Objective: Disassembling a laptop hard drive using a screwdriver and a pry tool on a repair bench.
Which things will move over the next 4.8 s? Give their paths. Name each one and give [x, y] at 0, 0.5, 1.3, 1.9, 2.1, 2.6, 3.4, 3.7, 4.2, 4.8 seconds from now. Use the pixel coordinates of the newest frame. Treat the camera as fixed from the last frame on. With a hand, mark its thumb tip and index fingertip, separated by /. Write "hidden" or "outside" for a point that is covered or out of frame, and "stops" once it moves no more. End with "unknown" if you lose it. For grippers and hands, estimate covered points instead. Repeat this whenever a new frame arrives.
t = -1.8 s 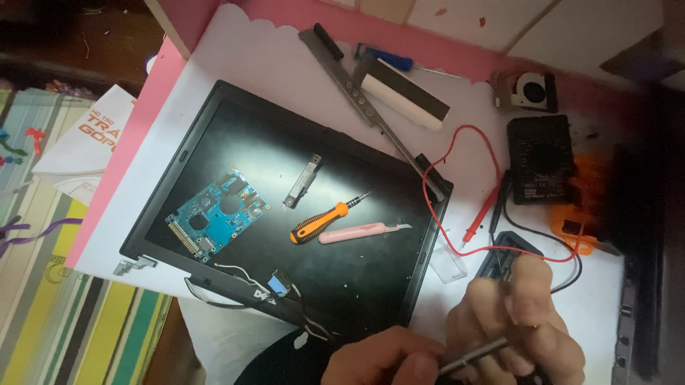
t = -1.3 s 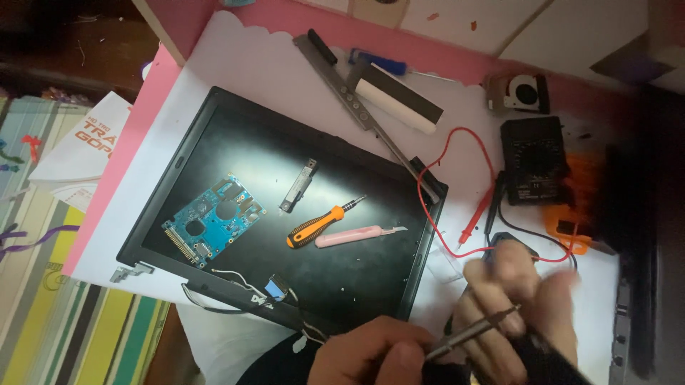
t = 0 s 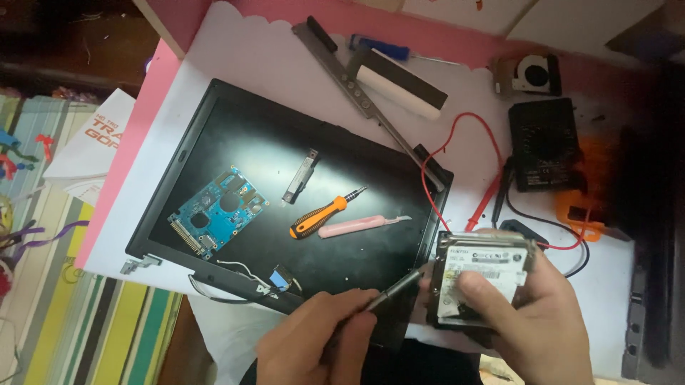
gray metal precision screwdriver: [378, 302] [379, 297] [374, 297] [374, 309] [381, 309] [368, 308] [385, 311] [387, 316] [393, 358] [377, 337]
laptop hard drive with white label: [482, 280] [486, 283] [474, 280] [469, 291] [467, 296] [457, 293] [474, 315] [474, 314] [466, 357] [462, 341]
left hand: [368, 310]/[379, 299] [368, 309]/[375, 290] [350, 305]/[378, 300] [387, 340]/[382, 300] [379, 337]/[371, 312] [381, 319]/[364, 291] [380, 329]/[365, 331] [389, 332]/[359, 337] [389, 363]/[414, 364] [371, 357]/[373, 321]
right hand: [466, 277]/[472, 250] [462, 275]/[482, 254] [448, 268]/[462, 257] [437, 281]/[449, 269] [461, 308]/[455, 272] [435, 281]/[438, 272] [452, 294]/[449, 294] [454, 292]/[453, 292] [443, 337]/[422, 321] [427, 319]/[413, 295]

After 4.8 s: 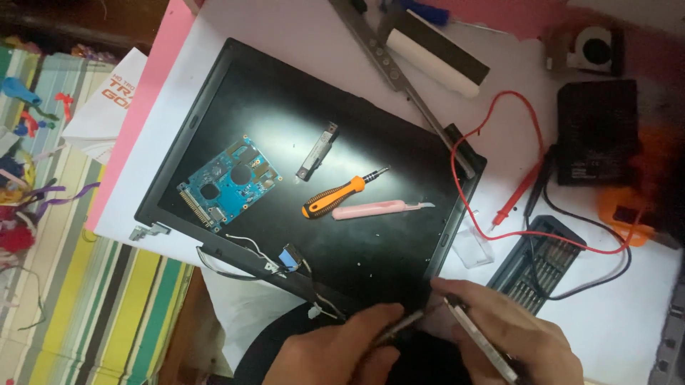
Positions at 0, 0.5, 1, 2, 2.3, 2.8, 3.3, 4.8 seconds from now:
gray metal precision screwdriver: [392, 332] [340, 313] [344, 304] [326, 304] [327, 309] [332, 317] [369, 344] [352, 335]
laptop hard drive with white label: [482, 342] [494, 304] [482, 366] [421, 341] [411, 336] [472, 383] [503, 384] [502, 328]
left hand: [383, 351]/[389, 314] [339, 337]/[346, 295] [336, 335]/[343, 290] [318, 333]/[325, 294] [322, 337]/[330, 295] [324, 345]/[335, 300] [351, 370]/[376, 323] [338, 353]/[381, 321]
right hand: [445, 315]/[432, 288] [485, 293]/[484, 263] [475, 276]/[475, 328] [395, 276]/[394, 271] [387, 283]/[385, 273] [423, 289]/[428, 300] [441, 304]/[432, 305] [557, 201]/[464, 240]

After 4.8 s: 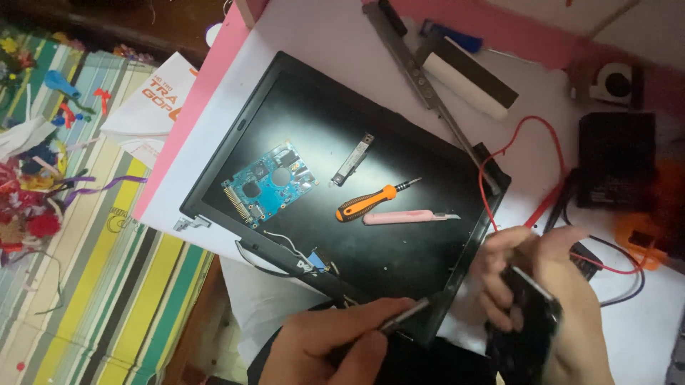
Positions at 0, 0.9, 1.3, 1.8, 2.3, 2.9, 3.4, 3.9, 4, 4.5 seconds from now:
gray metal precision screwdriver: [390, 324] [351, 298] [372, 295] [423, 304] [424, 310] [442, 321] [448, 322] [478, 310] [484, 309] [457, 289]
laptop hard drive with white label: [524, 329] outside [557, 302] [552, 280] [559, 284] [563, 269] [550, 271] [539, 282] [537, 283] [538, 304]
left hand: [377, 340]/[416, 313] [346, 310]/[370, 279] [366, 306]/[396, 274] [407, 330]/[434, 285] [406, 335]/[432, 294] [425, 343]/[450, 306] [427, 345]/[456, 310] [469, 327]/[485, 294] [470, 322]/[494, 288] [443, 307]/[459, 278]
right hand: [581, 215]/[489, 247] [497, 376]/[456, 382] [558, 313]/[541, 276] [513, 278]/[499, 236] [519, 272]/[499, 227] [549, 256]/[525, 215] [565, 270]/[532, 233] [538, 281]/[531, 240] [535, 285]/[531, 244] [525, 297]/[527, 253]

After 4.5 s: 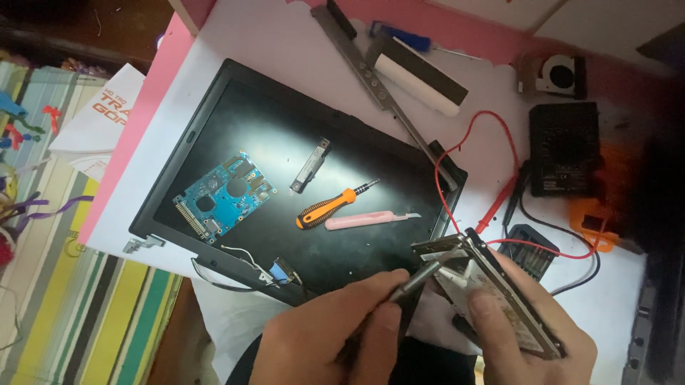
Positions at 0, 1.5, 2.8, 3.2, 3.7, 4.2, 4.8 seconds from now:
gray metal precision screwdriver: [402, 290] [412, 327] [401, 331] [363, 340] [363, 373] [339, 367] [353, 327]
laptop hard drive with white label: [490, 295] [508, 324] [461, 338] [431, 339] [417, 350] [424, 344] [442, 300]
left hand: [387, 310]/[406, 278] [405, 319]/[410, 354] [419, 331]/[403, 344] [383, 334]/[390, 347] [367, 384]/outside [349, 368]/[342, 377] [361, 333]/[385, 350]
right hand: [477, 290]/[478, 246] [493, 337]/[482, 274] [450, 355]/[433, 301] [429, 350]/[392, 300] [405, 366]/[370, 318] [400, 353]/[380, 305] [426, 318]/[407, 277]

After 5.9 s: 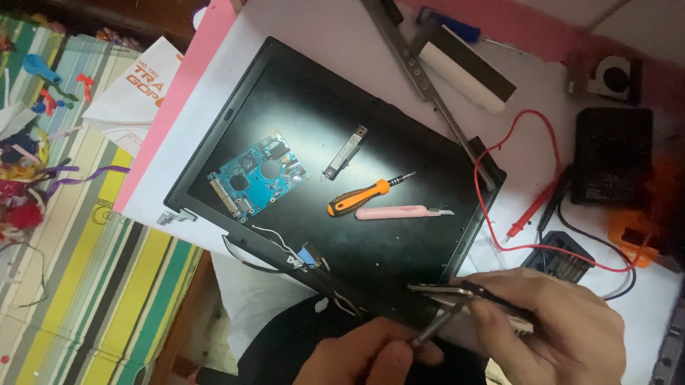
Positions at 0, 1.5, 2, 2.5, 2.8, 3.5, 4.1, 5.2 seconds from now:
gray metal precision screwdriver: [422, 338] [444, 320] [441, 324] [440, 325] [439, 327] [439, 324] [434, 316] [433, 321]
laptop hard drive with white label: [476, 306] [521, 297] [517, 292] [511, 296] [513, 299] [503, 302] [495, 289] [488, 280]
left hand: [406, 342]/[419, 332] [424, 325]/[418, 353] [433, 330]/[432, 337] [439, 339]/[438, 331] [434, 321]/[431, 332] [429, 334]/[419, 335] [433, 337]/[435, 308] [431, 332]/[436, 324]
right hand: [477, 300]/[473, 281] [504, 298]/[484, 276] [482, 303]/[462, 278] [483, 296]/[469, 268] [481, 295]/[471, 265] [494, 297]/[492, 269] [493, 294]/[488, 269] [493, 284]/[499, 266]

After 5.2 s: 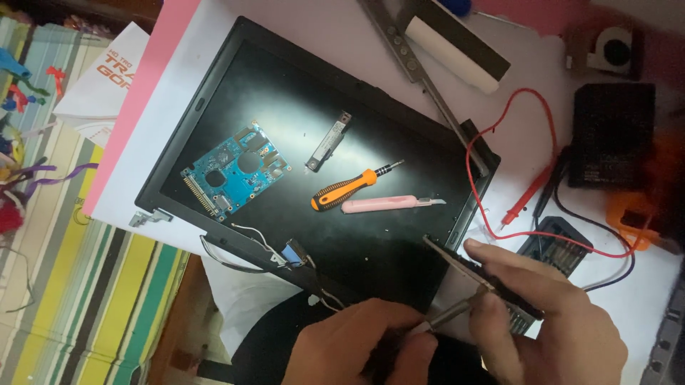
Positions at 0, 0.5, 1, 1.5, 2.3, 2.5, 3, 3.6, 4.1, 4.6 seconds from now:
gray metal precision screwdriver: [426, 326] [443, 331] [439, 329] [436, 341] [418, 319] [420, 318] [404, 290] [415, 272] [453, 267] [475, 264]
laptop hard drive with white label: [485, 280] [482, 279] [477, 278] [487, 284] [448, 294] [442, 303] [439, 302] [446, 310] [470, 305] [490, 308]
left hand: [425, 339]/[430, 330] [436, 340]/[465, 355] [436, 343]/[440, 341] [444, 361]/[452, 331] [425, 332]/[433, 322] [426, 333]/[436, 321] [396, 308]/[412, 297] [429, 283]/[428, 255] [433, 282]/[441, 262] [460, 273]/[466, 249]
right hand: [490, 284]/[497, 264] [492, 293]/[477, 249] [486, 296]/[471, 244] [490, 298]/[485, 251] [468, 291]/[453, 251] [462, 288]/[446, 256] [467, 277]/[447, 269] [451, 294]/[432, 267] [443, 302]/[433, 246] [451, 300]/[438, 256]

